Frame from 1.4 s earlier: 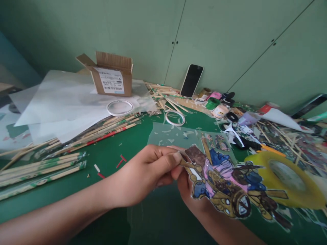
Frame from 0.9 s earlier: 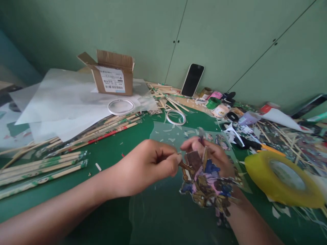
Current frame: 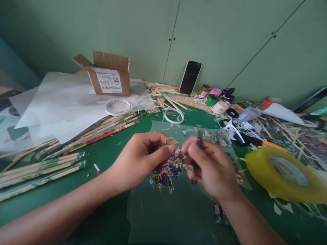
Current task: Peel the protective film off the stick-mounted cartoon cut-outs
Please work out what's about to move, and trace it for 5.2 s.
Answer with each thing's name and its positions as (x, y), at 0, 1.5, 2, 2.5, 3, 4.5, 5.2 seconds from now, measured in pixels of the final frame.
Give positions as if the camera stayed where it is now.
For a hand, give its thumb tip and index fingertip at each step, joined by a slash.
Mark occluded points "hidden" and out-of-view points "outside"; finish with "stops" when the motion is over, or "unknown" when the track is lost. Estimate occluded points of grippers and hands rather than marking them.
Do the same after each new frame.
colourful cartoon cut-out: (168, 167) (163, 180) (161, 182) (158, 185) (156, 185) (159, 186) (160, 186)
pink craft knife: (198, 153) hidden hidden hidden hidden hidden (194, 143)
left hand: (177, 146)/(168, 157) (178, 143)/(169, 155) (178, 143)/(170, 158) (183, 146)/(173, 160) (178, 148)/(174, 163) (178, 154)/(179, 169) (180, 154)/(171, 169)
right hand: (188, 142)/(180, 153) (178, 153)/(172, 157) (178, 156)/(171, 159) (177, 156)/(167, 153) (177, 155)/(168, 147) (181, 157)/(168, 149) (184, 144)/(175, 143)

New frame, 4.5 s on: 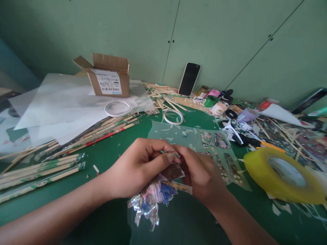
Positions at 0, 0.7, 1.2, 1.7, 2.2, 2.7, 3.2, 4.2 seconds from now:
colourful cartoon cut-out: (158, 187) (160, 187) (171, 150) (165, 142) (210, 136) (321, 220) outside hidden
pink craft knife: hidden (194, 144) (202, 142) (190, 140) (228, 173) outside outside hidden
translucent plastic sheet with cartoon prints: (181, 197) (181, 197) (181, 197) (181, 197) (181, 197) (195, 200) (264, 85) (187, 222)
left hand: (178, 156)/(179, 170) (180, 155)/(171, 171) (177, 161)/(172, 137) (166, 134)/(158, 138) outside/(185, 187) (141, 226)/(166, 207) unknown
right hand: (181, 158)/(168, 150) (183, 145)/(175, 144) (191, 134)/(192, 144) (178, 136)/(180, 143) (225, 128)/(229, 142) outside outside unknown

